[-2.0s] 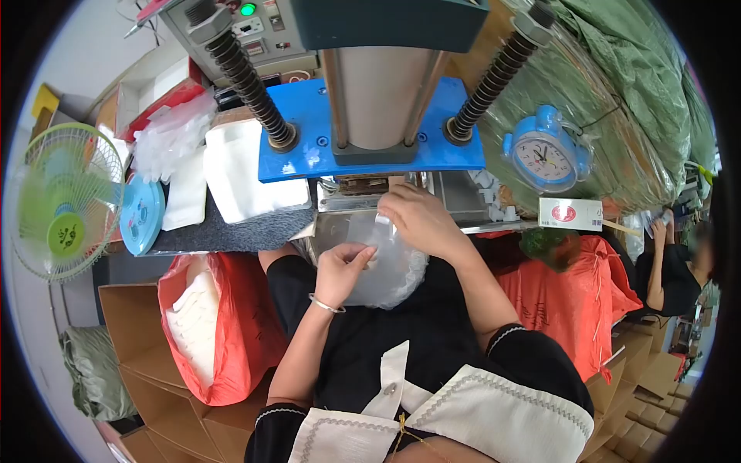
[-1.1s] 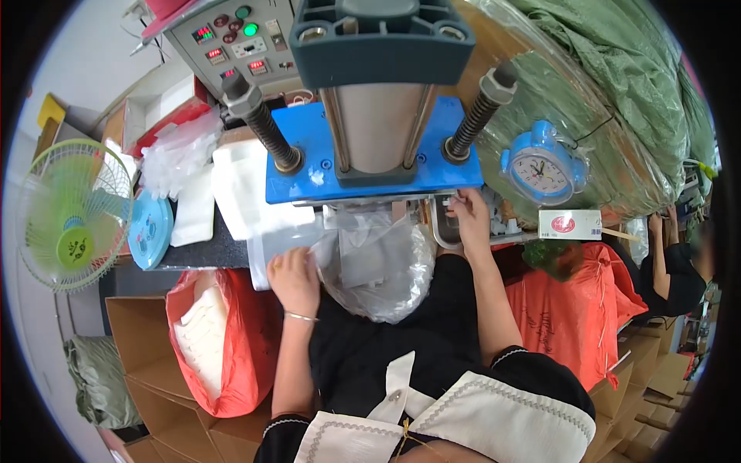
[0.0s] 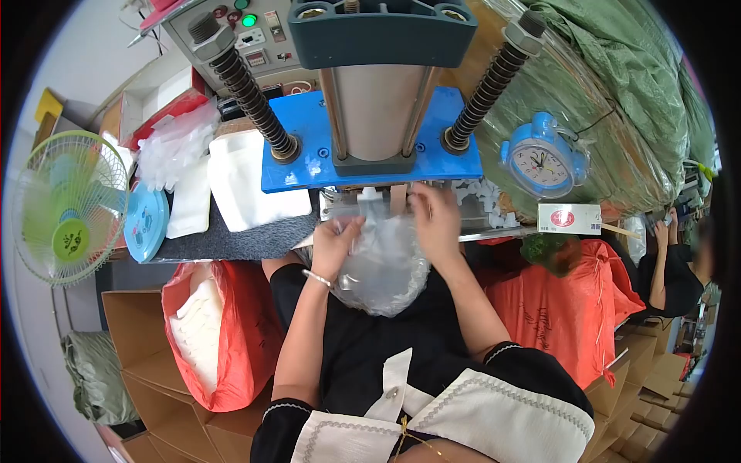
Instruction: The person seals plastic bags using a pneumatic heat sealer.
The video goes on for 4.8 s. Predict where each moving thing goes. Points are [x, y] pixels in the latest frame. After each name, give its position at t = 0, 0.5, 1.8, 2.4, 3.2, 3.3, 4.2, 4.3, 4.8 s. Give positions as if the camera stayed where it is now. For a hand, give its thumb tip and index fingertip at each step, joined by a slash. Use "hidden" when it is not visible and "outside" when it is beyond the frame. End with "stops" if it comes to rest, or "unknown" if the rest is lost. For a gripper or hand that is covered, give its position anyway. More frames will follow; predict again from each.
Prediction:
clear plastic pouch: hidden [274, 221] [365, 225] hidden hidden hidden hidden hidden hidden
clear plastic pouch: hidden hidden [287, 215] [375, 252] [374, 229] [376, 227] hidden hidden hidden
white plastic spout: hidden hidden hidden [383, 225] [369, 194] hidden hidden hidden hidden
white plastic spout: hidden hidden hidden hidden hidden hidden [373, 206] [380, 220] [387, 213]
left hand: [362, 220]/[364, 227] [319, 237]/[298, 217] [320, 232]/[293, 205] [369, 256]/[363, 260] [361, 221]/[363, 230] [363, 211]/[364, 223] [364, 255]/[359, 259] [367, 250]/[364, 253] [374, 249]/[372, 253]
right hand: [415, 200]/[420, 188] [447, 184]/[444, 174] [445, 191]/[446, 178] [389, 222]/[379, 214] [421, 204]/[427, 191] [456, 216]/[461, 208] [382, 217]/[384, 205] [379, 214]/[380, 205] [385, 208]/[386, 201]

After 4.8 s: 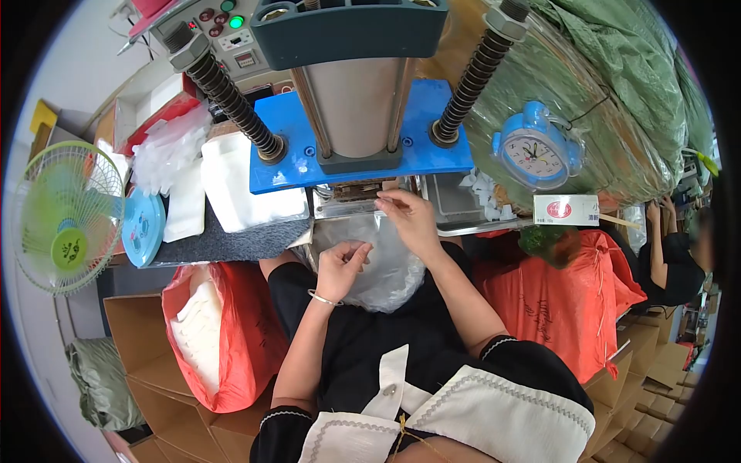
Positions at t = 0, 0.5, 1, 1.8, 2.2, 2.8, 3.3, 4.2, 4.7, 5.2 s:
clear plastic pouch: [370, 241] [367, 245] [365, 246] [357, 215] [357, 215] hidden hidden hidden hidden hidden
clear plastic pouch: hidden hidden hidden [278, 221] [360, 243] [372, 246] [364, 223] hidden hidden hidden
clear plastic pouch: hidden hidden hidden hidden hidden hidden hidden [358, 245] [350, 215] [350, 215]
white plastic spout: hidden hidden hidden hidden [399, 215] [381, 216] hidden hidden hidden hidden
left hand: [369, 246]/[367, 249] [363, 247]/[363, 249] [363, 247]/[364, 250] [318, 235]/[287, 209] [348, 259]/[339, 260] [366, 253]/[365, 257] [343, 222]/[324, 221] [362, 239]/[363, 244] [300, 201]/[267, 191] [335, 254]/[326, 255]
right hand: [378, 204]/[379, 197] [374, 207]/[376, 200] [370, 212]/[373, 204] [440, 181]/[442, 173] [402, 216]/[405, 206] [381, 219]/[382, 208] [450, 182]/[448, 164] [371, 212]/[364, 201] [436, 185]/[435, 171] [397, 218]/[389, 210]

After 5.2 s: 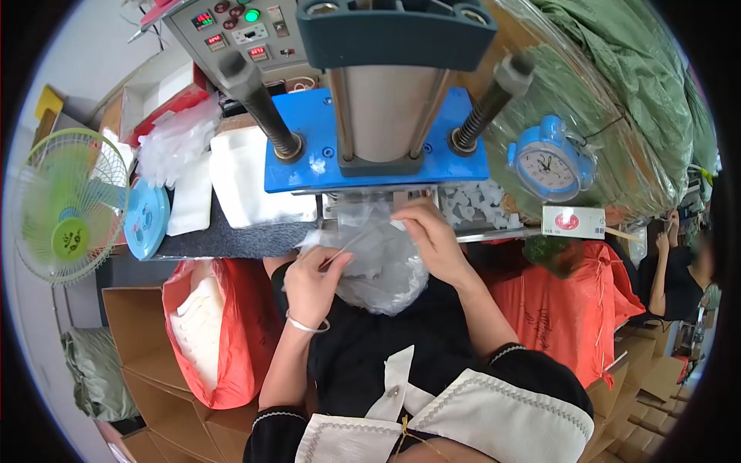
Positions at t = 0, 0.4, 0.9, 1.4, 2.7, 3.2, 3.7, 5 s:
clear plastic pouch: [353, 247] [374, 248] [368, 219] [368, 219] hidden hidden hidden hidden
clear plastic pouch: hidden hidden hidden [368, 248] [380, 227] [367, 223] hidden hidden
clear plastic pouch: hidden hidden hidden hidden hidden [285, 238] [373, 248] hidden
white plastic spout: [398, 223] [379, 221] hidden hidden hidden hidden hidden hidden
white plastic spout: hidden hidden hidden hidden hidden [451, 197] [380, 225] hidden
left hand: [345, 256]/[335, 256] [370, 247]/[371, 248] [315, 208]/[277, 192] [360, 261]/[345, 260] [368, 212]/[368, 220] [300, 248]/[297, 248] [370, 247]/[368, 248] [375, 255]/[368, 257]
right hand: [409, 222]/[402, 214] [386, 214]/[381, 205] [446, 192]/[449, 182] [419, 217]/[408, 213] [458, 203]/[457, 193] [451, 201]/[456, 193] [381, 218]/[378, 215] [383, 224]/[378, 219]

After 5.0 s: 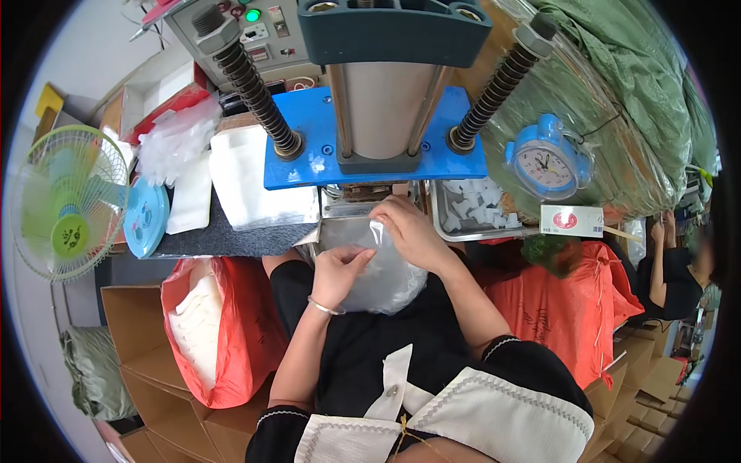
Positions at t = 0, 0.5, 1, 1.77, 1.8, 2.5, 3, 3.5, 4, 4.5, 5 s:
clear plastic pouch: [373, 249] [368, 222] [368, 222] hidden hidden hidden hidden hidden hidden hidden hidden
clear plastic pouch: hidden hidden [283, 233] [376, 245] [376, 240] [365, 225] hidden hidden hidden hidden hidden
clear plastic pouch: hidden hidden hidden hidden hidden [279, 241] [372, 250] [368, 221] [368, 221] hidden hidden
clear plastic pouch: hidden hidden hidden hidden hidden hidden hidden hidden [293, 242] [380, 247] [383, 244]
white plastic spout: hidden hidden [454, 199] [381, 216] [382, 205] hidden hidden hidden hidden hidden hidden
white plastic spout: hidden hidden hidden hidden hidden [453, 197] [379, 226] hidden hidden hidden hidden
white plastic spout: hidden hidden hidden hidden hidden hidden hidden hidden [449, 199] [382, 223] [385, 221]
left hand: [374, 254]/[366, 256] [334, 212]/[312, 207] [301, 231]/[299, 235] [367, 239]/[368, 241] [366, 236]/[367, 238] [300, 247]/[298, 243] [367, 246]/[365, 246] [351, 216]/[331, 214] [309, 244]/[304, 247] [378, 250]/[376, 251] [375, 245]/[376, 247]
right hand: [382, 222]/[376, 218] [449, 208]/[448, 198] [454, 200]/[455, 194] [395, 208]/[395, 198] [400, 206]/[401, 195] [450, 202]/[453, 191] [383, 221]/[376, 216] [448, 217]/[444, 202] [458, 203]/[450, 189] [386, 219]/[382, 216] [391, 215]/[385, 211]

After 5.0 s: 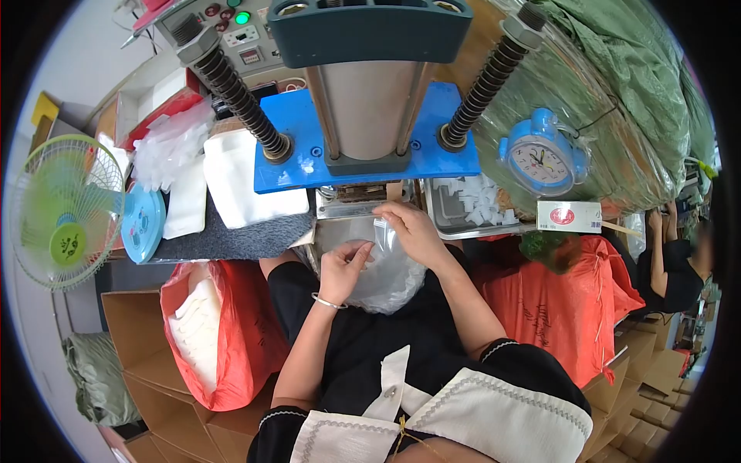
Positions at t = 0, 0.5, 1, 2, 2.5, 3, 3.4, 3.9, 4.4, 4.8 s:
clear plastic pouch: [375, 245] [358, 217] [358, 217] hidden hidden hidden hidden hidden hidden hidden
clear plastic pouch: hidden hidden [352, 245] [365, 219] hidden hidden hidden hidden hidden hidden
clear plastic pouch: hidden hidden hidden [291, 225] [379, 247] [367, 229] [364, 223] [364, 223] hidden hidden
clear plastic pouch: hidden hidden hidden hidden hidden hidden [287, 215] [322, 245] [377, 243] [372, 252]
white plastic spout: hidden hidden hidden hidden [394, 219] [365, 193] [365, 194] [366, 195] hidden hidden
white plastic spout: hidden hidden hidden hidden hidden hidden hidden [458, 202] [410, 208] [379, 227]
left hand: [370, 246]/[371, 247] [334, 216]/[301, 204] [342, 258]/[332, 256] [319, 247]/[304, 230] [374, 264]/[363, 265] [360, 217]/[361, 227] [321, 236]/[296, 208] [324, 254]/[316, 257] [366, 254]/[358, 255] [373, 251]/[370, 255]
right hand: [385, 215]/[380, 211] [441, 193]/[441, 184] [403, 222]/[394, 214] [437, 189]/[441, 188] [396, 211]/[396, 204] [424, 202]/[434, 193] [447, 204]/[444, 188] [456, 210]/[458, 198] [413, 215]/[417, 201] [381, 223]/[378, 217]

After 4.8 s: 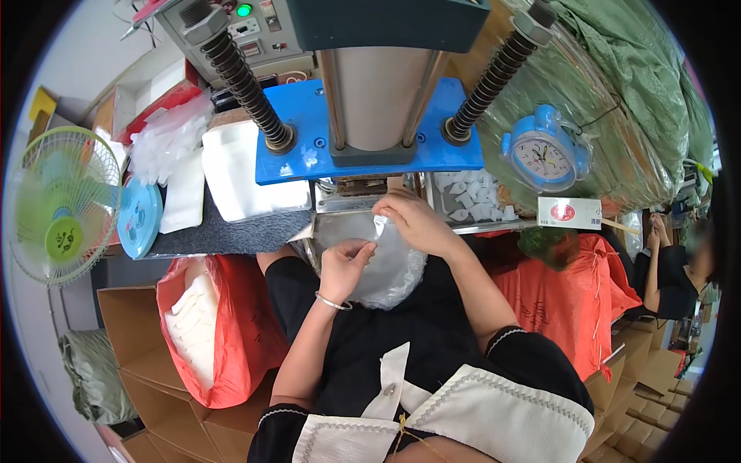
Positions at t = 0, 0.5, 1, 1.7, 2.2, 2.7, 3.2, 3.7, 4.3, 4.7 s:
clear plastic pouch: [373, 247] [364, 215] [364, 215] hidden hidden hidden hidden hidden hidden hidden
clear plastic pouch: hidden hidden [321, 240] [373, 219] [359, 215] hidden hidden hidden hidden hidden
clear plastic pouch: hidden hidden hidden hidden [280, 238] [366, 242] [373, 237] [362, 214] [362, 214] hidden
white plastic spout: hidden hidden hidden hidden [445, 190] [372, 214] [379, 210] [375, 202] [369, 190] hidden
white plastic spout: hidden hidden hidden hidden hidden hidden hidden hidden [398, 210] [379, 208]
left hand: [373, 245]/[370, 249] [346, 213]/[325, 213] [322, 252]/[313, 251] [357, 207]/[359, 215] [303, 246]/[295, 242] [364, 241]/[363, 245] [367, 236]/[366, 241] [312, 197]/[274, 181] [356, 250]/[345, 252] [368, 242]/[367, 244]
right hand: [382, 217]/[379, 212] [440, 180]/[445, 180] [421, 204]/[422, 194] [445, 204]/[453, 197] [442, 194]/[446, 184] [374, 214]/[369, 206] [384, 205]/[384, 194] [442, 201]/[441, 192] [403, 215]/[394, 198] [391, 205]/[383, 194]

